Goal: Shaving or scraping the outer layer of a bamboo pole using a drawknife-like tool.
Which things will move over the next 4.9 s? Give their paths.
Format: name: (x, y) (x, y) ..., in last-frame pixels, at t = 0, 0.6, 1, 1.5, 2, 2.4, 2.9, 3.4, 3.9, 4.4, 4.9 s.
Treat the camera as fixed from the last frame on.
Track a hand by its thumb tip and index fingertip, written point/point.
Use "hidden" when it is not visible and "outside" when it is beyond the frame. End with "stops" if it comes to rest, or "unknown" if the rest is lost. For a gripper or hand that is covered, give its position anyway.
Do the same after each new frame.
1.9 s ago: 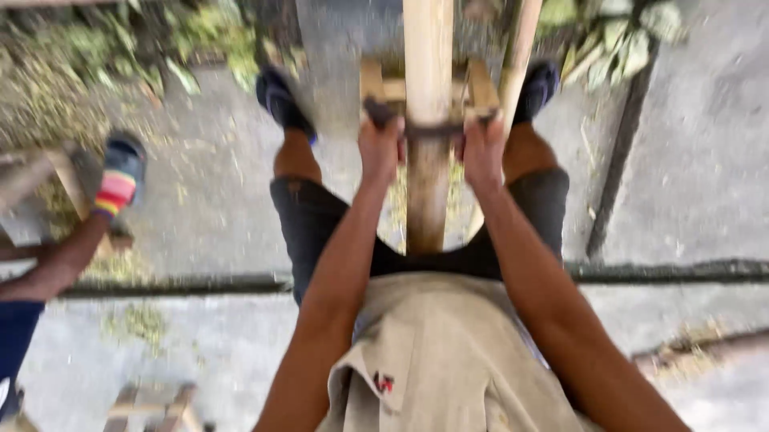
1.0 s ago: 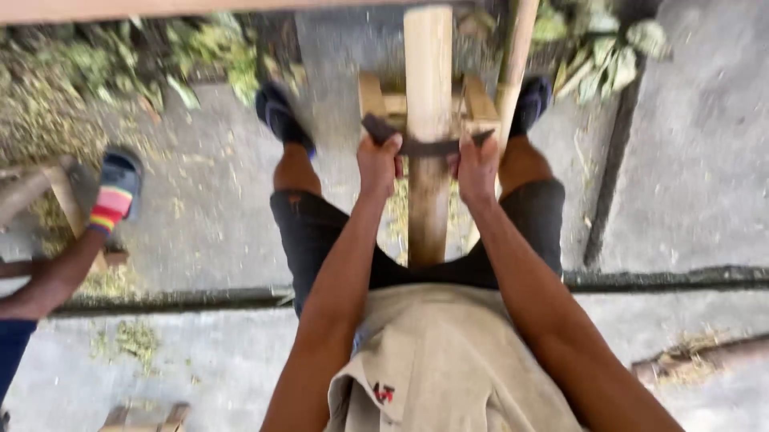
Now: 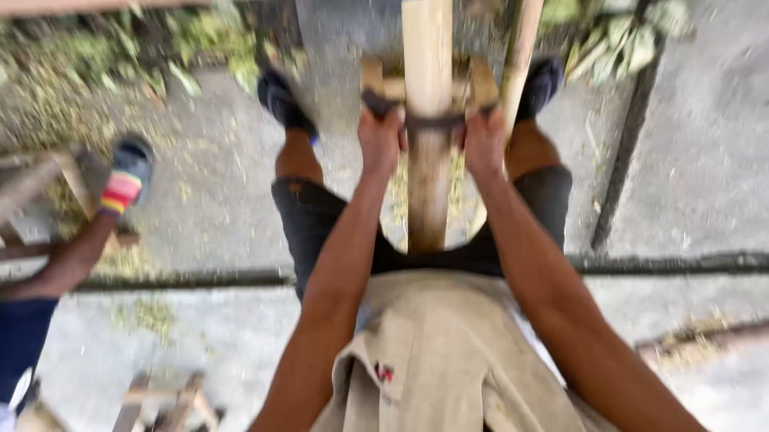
curved metal blade: (430, 122) (427, 119) (425, 115) (425, 133) (427, 110) (428, 129) (427, 108) (429, 137) (429, 137) (431, 124) (430, 93)
left hand: (398, 105)/(391, 108) (404, 109)/(392, 112) (403, 107)/(390, 111) (401, 123)/(388, 124) (403, 114)/(394, 121) (403, 113)/(391, 118) (403, 114)/(394, 119) (402, 115)/(394, 115) (403, 114)/(394, 108) stops
right hand: (472, 110)/(470, 113) (471, 102)/(469, 110) (470, 100)/(467, 112) (467, 116)/(465, 122) (470, 112)/(466, 123) (472, 111)/(471, 118) (473, 115)/(470, 120) (473, 111)/(464, 121) (474, 113)/(465, 122) (474, 106)/(470, 110) (475, 109)/(476, 96)

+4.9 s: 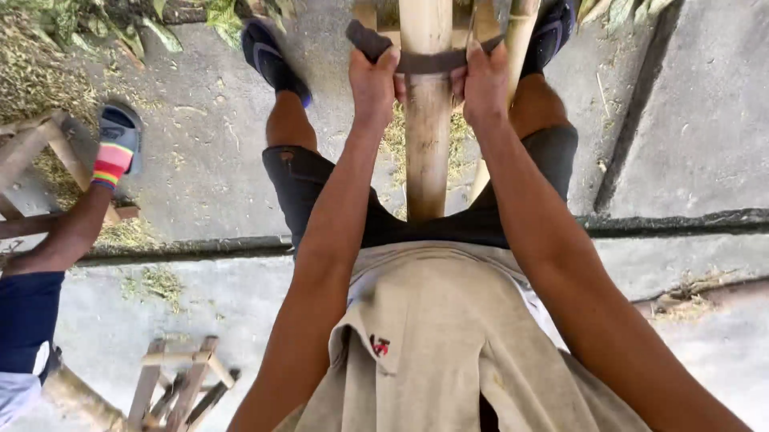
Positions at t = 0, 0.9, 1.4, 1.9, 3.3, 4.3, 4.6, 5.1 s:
curved metal blade: (425, 62) (427, 76) (425, 95) (426, 108) (424, 122) (423, 113) (426, 127) (426, 85)
left hand: (394, 81)/(388, 87) (398, 66)/(386, 68) (396, 89)/(387, 91) (396, 100)/(391, 104) (397, 95)/(393, 97) (392, 93)/(391, 101) (389, 88)/(384, 92) (378, 81)/(367, 89)
right hand: (473, 79)/(475, 65) (475, 55)/(472, 66) (471, 75)/(472, 77) (469, 92)/(464, 103) (464, 125)/(469, 119) (465, 100)/(464, 100) (465, 115)/(462, 120) (481, 66)/(479, 65)

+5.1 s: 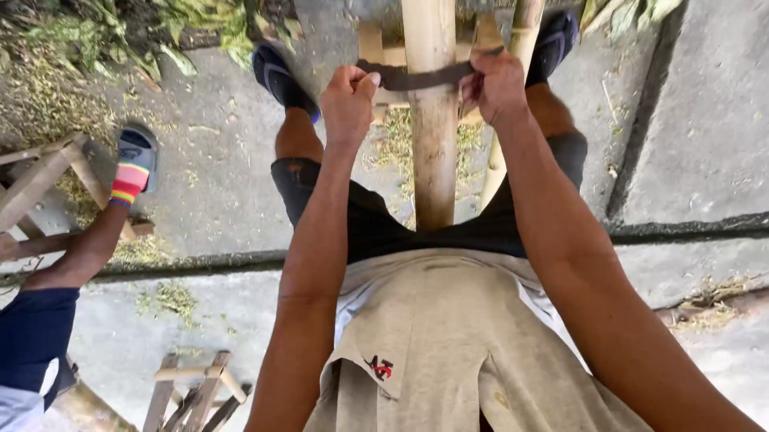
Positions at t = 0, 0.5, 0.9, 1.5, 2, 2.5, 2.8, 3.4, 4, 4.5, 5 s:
curved metal blade: (423, 79) (428, 96) (426, 105) (424, 109) (422, 82) (424, 82) (425, 77) (423, 85) (427, 72) (415, 69) (420, 75)
left hand: (375, 76)/(364, 84) (399, 89)/(398, 96) (408, 95)/(395, 100) (408, 85)/(397, 84) (409, 73)/(400, 81) (407, 87)/(395, 91) (405, 86)/(397, 92) (402, 73)/(400, 88) (395, 94)/(387, 87) (393, 82)/(378, 81) (401, 90)/(387, 96)
right hand: (478, 58)/(476, 58) (475, 78)/(471, 82) (472, 85)/(468, 93) (471, 82)/(469, 83) (466, 86)/(463, 94) (462, 105)/(461, 111) (463, 108)/(462, 115) (465, 89)/(464, 97) (474, 56)/(492, 57) (450, 67)/(460, 61) (451, 76)/(457, 74)

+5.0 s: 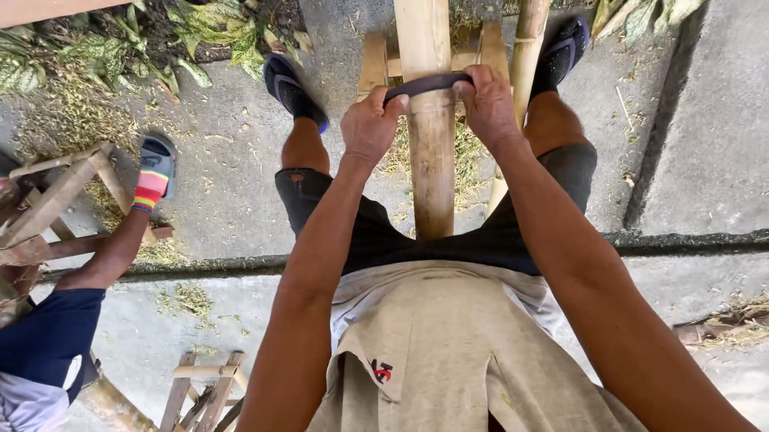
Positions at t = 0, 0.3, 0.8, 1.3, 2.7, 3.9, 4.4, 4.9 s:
curved metal blade: (425, 84) (424, 81) (419, 82) (309, 144) (281, 155) (323, 131) (343, 113) (356, 108)
thick bamboo pole: (430, 106) (430, 106) (430, 106) (430, 106) (430, 106) (438, 88) (449, 78) (443, 75)
left hand: (406, 99)/(393, 105) (405, 106)/(390, 116) (401, 112)/(386, 111) (322, 189)/(319, 194) (288, 192)/(297, 192) (331, 176)/(338, 182) (346, 156)/(354, 161) (357, 146)/(360, 155)
right hand: (456, 84)/(463, 82) (459, 87)/(464, 81) (451, 79)/(464, 73) (433, 111)/(449, 56) (395, 5)/outside (438, 175)/(460, 150) (441, 160)/(447, 126) (432, 160)/(447, 127)

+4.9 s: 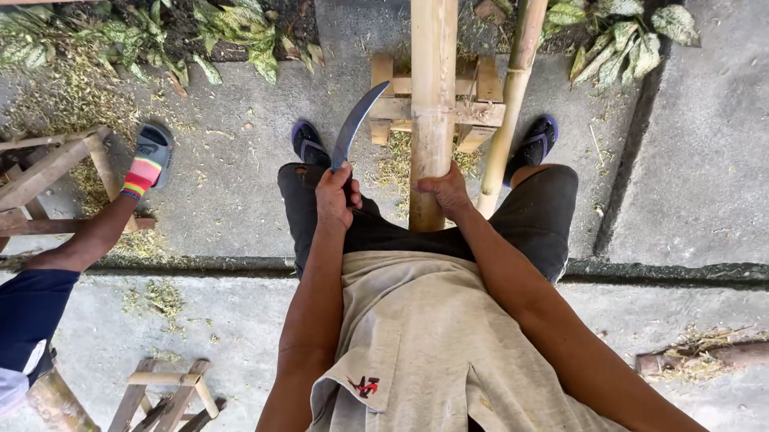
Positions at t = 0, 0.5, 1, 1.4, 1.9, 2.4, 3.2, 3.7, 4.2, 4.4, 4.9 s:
curved metal blade: (348, 128) (351, 128) (360, 138) (373, 125) (384, 128) (426, 48) (431, 6) (438, 35) (430, 102) (429, 115) (432, 43)
thick bamboo pole: (433, 108) (436, 115) (439, 125) (444, 127) (425, 134) stops
left hand: (345, 163)/(347, 173) (349, 165)/(349, 175) (352, 177)/(351, 184) (360, 175)/(363, 182) (363, 155)/(365, 162) (402, 66)/(397, 75) (410, 20)/(397, 9) (415, 50)/(403, 51) (405, 115)/(396, 119) (405, 126)/(395, 127) (401, 57)/(395, 60)
right hand: (415, 185)/(432, 157) (414, 188)/(445, 167) (415, 191)/(469, 157) (416, 192)/(469, 164) (448, 165)/(464, 163) (465, 41)/(470, 41) outside/(484, 10) (477, 37)/(479, 28) (460, 104)/(470, 101) (461, 118)/(469, 117) (473, 37)/(475, 39)

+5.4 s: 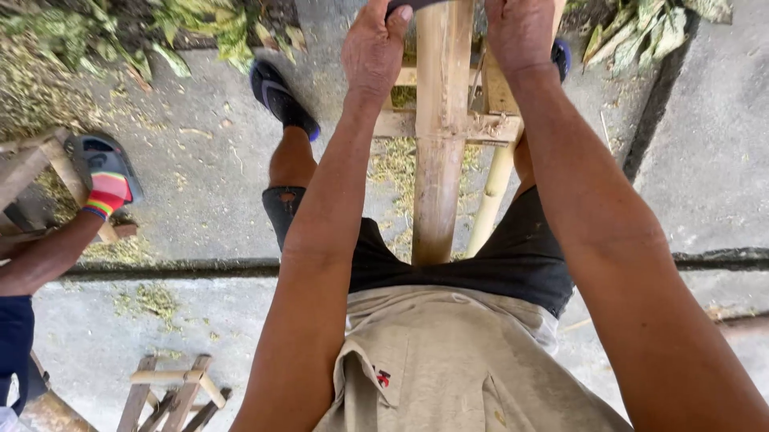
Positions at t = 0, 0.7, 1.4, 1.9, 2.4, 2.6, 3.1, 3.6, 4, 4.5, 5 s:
curved metal blade: (416, 2) (436, 56) (434, 18) (439, 100) (434, 22) (431, 4) (428, 11) (425, 70) (429, 125) (431, 16) (434, 130)
left hand: (405, 10)/outside (404, 68)/(395, 69) (402, 38)/(393, 39) (408, 117)/(397, 115) (402, 43)/(391, 34) (398, 22)/(389, 6) (398, 31)/(389, 15) (399, 84)/(389, 81) (399, 134)/(392, 127) (405, 36)/(397, 28) (407, 142)/(403, 129)
right hand: outside (473, 48)/(480, 50) (482, 13)/(481, 13) (479, 100)/(483, 98) (482, 14)/(483, 18) outside (488, 8)/(484, 6) (470, 65)/(472, 66) (468, 127)/(470, 121) outside/(486, 3) (474, 131)/(478, 125)

